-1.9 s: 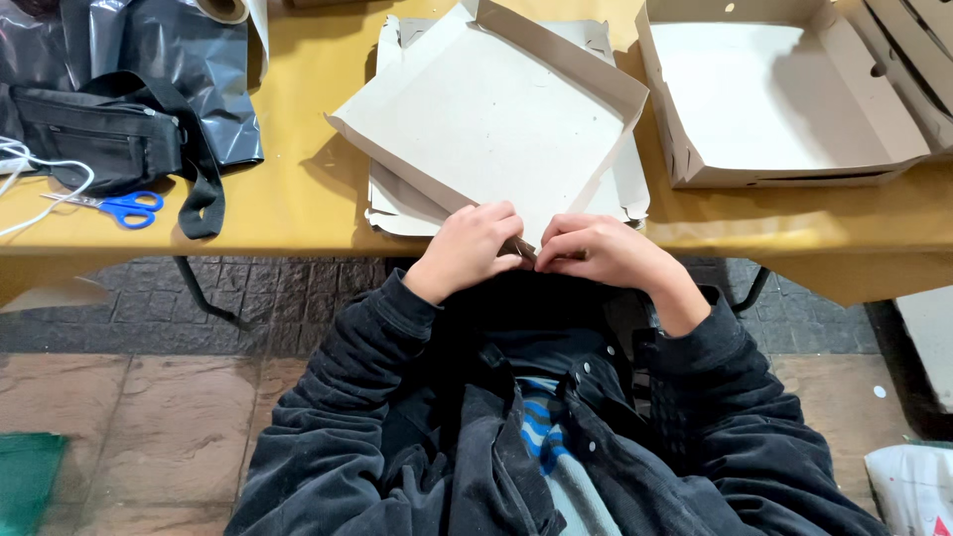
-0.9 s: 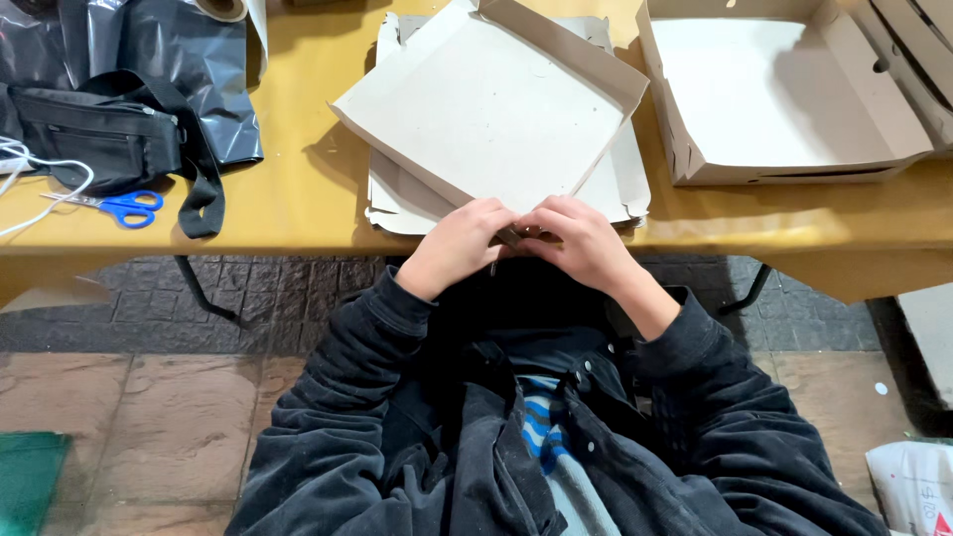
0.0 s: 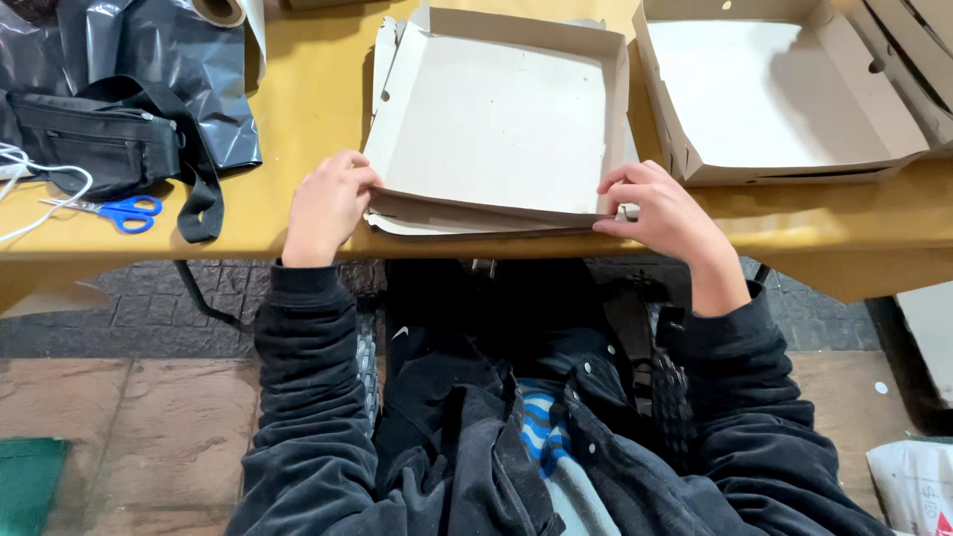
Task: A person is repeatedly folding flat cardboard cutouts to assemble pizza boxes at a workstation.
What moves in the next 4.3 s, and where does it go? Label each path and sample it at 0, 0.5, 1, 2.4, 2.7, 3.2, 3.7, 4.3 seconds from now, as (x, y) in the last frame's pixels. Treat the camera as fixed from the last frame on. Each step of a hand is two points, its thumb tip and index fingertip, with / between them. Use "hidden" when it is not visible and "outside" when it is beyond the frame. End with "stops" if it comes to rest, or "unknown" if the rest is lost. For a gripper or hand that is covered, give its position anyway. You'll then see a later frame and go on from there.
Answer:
cardboard pizza box tray: (500, 119) (480, 121) (494, 137) (504, 128) stops
left hand: (369, 192)/(377, 197) (416, 225)/(415, 225) (499, 265)/(496, 270) (468, 226)/(474, 211) (431, 207)/(431, 206) (386, 202)/(393, 205) (440, 250)/(436, 246) (506, 264)/(514, 258)
right hand: (600, 228)/(614, 219) (624, 184)/(626, 163) (588, 195)/(598, 158) (509, 266)/(520, 236) (532, 256)/(537, 248) (583, 234)/(585, 227) (608, 200)/(609, 184) (564, 225)/(551, 202)

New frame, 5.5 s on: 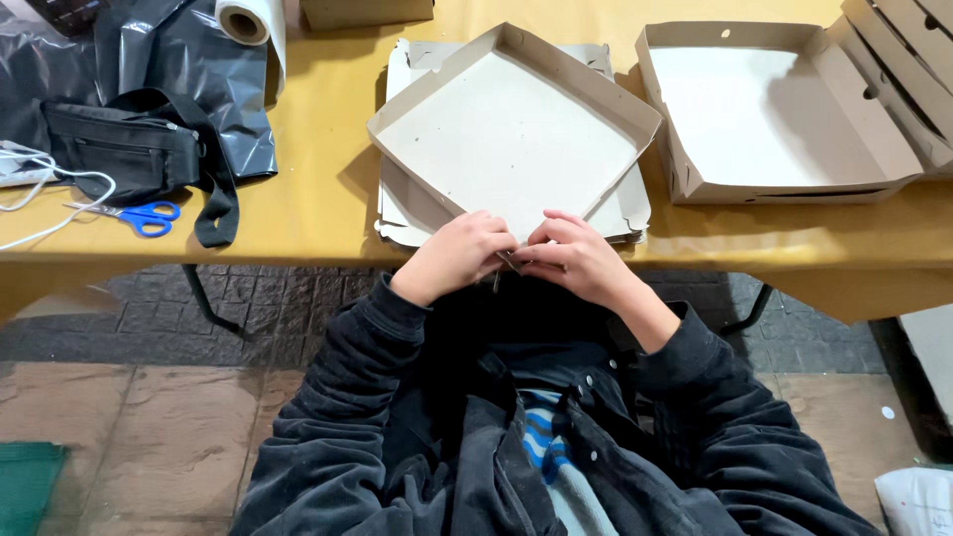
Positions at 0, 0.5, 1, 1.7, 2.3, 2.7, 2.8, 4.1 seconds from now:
cardboard pizza box tray: (511, 141) (512, 141) (517, 159) (500, 168) (503, 166) (517, 130) (528, 126) (779, 131)
left hand: (507, 263)/(508, 257) (507, 264)/(505, 252) (472, 244)/(459, 237) (397, 178)/(385, 175) (395, 168)/(382, 186) (387, 151)/(381, 153) (391, 147)/(384, 137) (660, 164)/(643, 126)
right hand: (519, 270)/(517, 256) (521, 271)/(523, 254) (535, 297)/(541, 279) (623, 213)/(630, 187) (619, 194)/(625, 181) (688, 158)/(667, 151) (705, 155)/(678, 143) outside/(952, 164)

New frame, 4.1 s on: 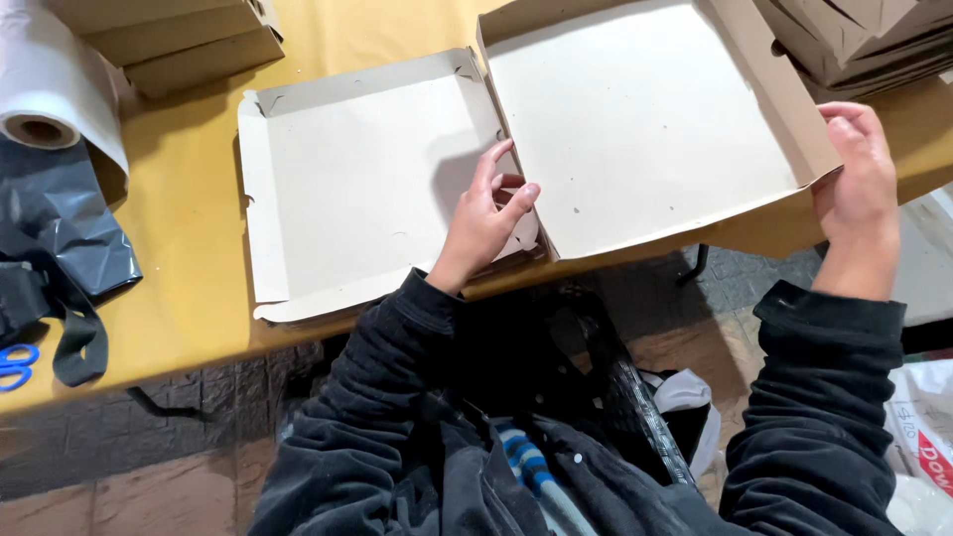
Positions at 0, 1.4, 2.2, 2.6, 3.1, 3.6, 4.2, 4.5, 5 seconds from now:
cardboard pizza box tray: (648, 119) (650, 84) (641, 80) stops
cardboard pizza box tray: (384, 182) (384, 182) (384, 182) (384, 182) (384, 182) (373, 167) stops
left hand: (533, 186)/(513, 143) (578, 186)/(547, 119) (576, 192)/(552, 130) (511, 230)/(501, 178) (403, 277)/(403, 254) (390, 249)/(388, 250) (379, 246)/(378, 249) stops
right hand: (835, 123)/(822, 114) (787, 113)/(806, 91) (760, 130)/(799, 98) (770, 139)/(797, 113) (583, 174)/(585, 148) (525, 196)/(507, 182) (533, 211)/(523, 202) (539, 234)/(527, 219) (529, 227)/(521, 216)

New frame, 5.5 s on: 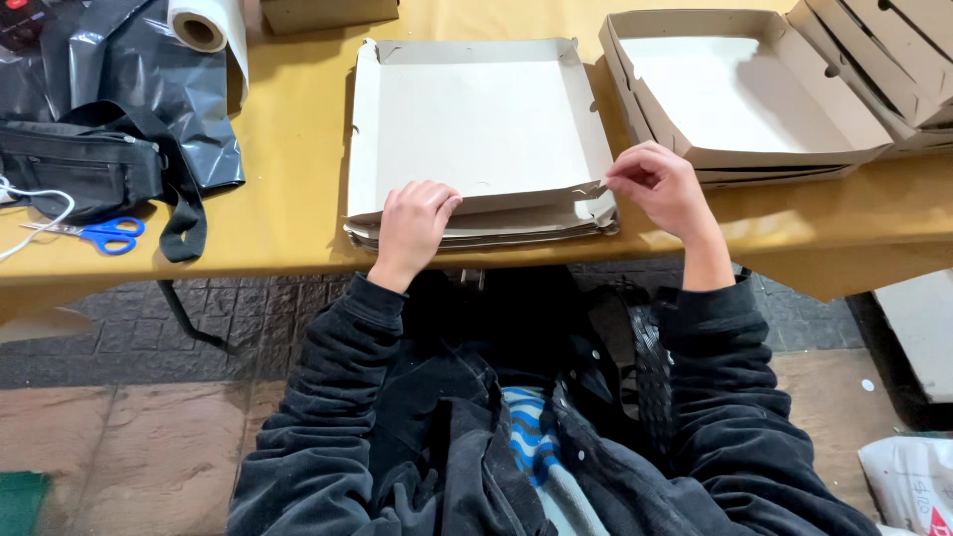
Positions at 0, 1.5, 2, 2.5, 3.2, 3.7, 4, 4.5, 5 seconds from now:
left hand: (461, 198)/(456, 205) (459, 210)/(452, 211) (367, 225)/(375, 221) (391, 218)/(395, 216) (477, 246)/(480, 245) (470, 229)/(493, 220) (455, 218)/(487, 210) (450, 216)/(451, 206) (464, 210)/(460, 208)
right hand: (609, 182)/(608, 169) (592, 198)/(585, 178) (586, 188)/(583, 185) (618, 162)/(613, 157) (570, 190)/(569, 151) (494, 255)/(490, 242) (478, 263)/(471, 258) (504, 237)/(502, 233) (515, 222)/(509, 216)

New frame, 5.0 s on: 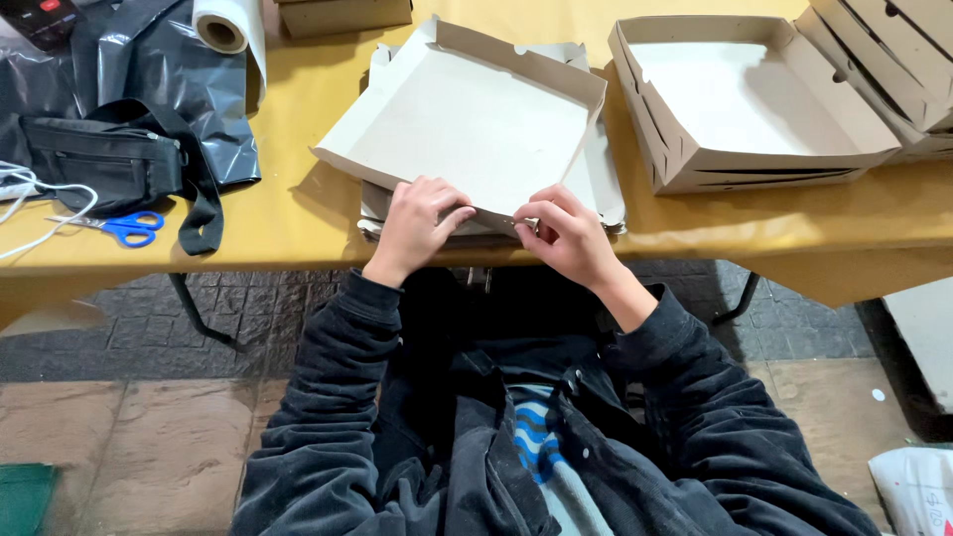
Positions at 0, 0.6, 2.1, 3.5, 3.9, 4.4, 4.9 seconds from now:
cardboard pizza box tray: (469, 125) (447, 126) (440, 123) (462, 121) (465, 135) (452, 134) (450, 132)
left hand: (474, 211)/(469, 209) (478, 212)/(472, 209) (478, 215)/(474, 213) (424, 229)/(427, 224) (482, 261)/(486, 253) (486, 254)/(495, 247) (478, 243)/(473, 227)
right hand: (524, 223)/(518, 217) (526, 215)/(519, 202) (534, 210)/(528, 200) (587, 181)/(601, 145) (554, 197)/(567, 154) (511, 252)/(503, 231) (503, 249)/(496, 241)

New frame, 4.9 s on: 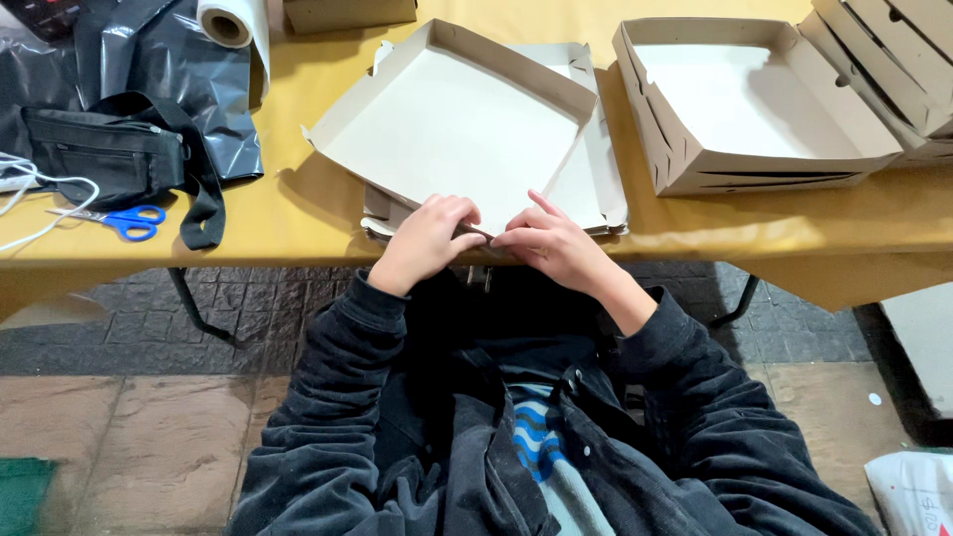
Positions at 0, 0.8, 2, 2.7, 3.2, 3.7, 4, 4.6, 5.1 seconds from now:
cardboard pizza box tray: (454, 131) (453, 130) (472, 134) (491, 140) (481, 149) (472, 139) stops
left hand: (480, 242)/(475, 226) (470, 219)/(462, 224) (399, 213)/(402, 211) (460, 261)/(456, 253) (505, 272)/(518, 276) (506, 256)/(507, 247) (506, 253)/(503, 246) (488, 260)/(516, 224) (487, 254)/(502, 233)
right hand: (506, 249)/(499, 240) (518, 243)/(512, 235) (551, 232)/(549, 219) (583, 210)/(580, 194) (573, 208)/(568, 187) (528, 269)/(536, 250) (523, 275)/(526, 264) (509, 260)/(507, 250) (509, 261)/(510, 239)

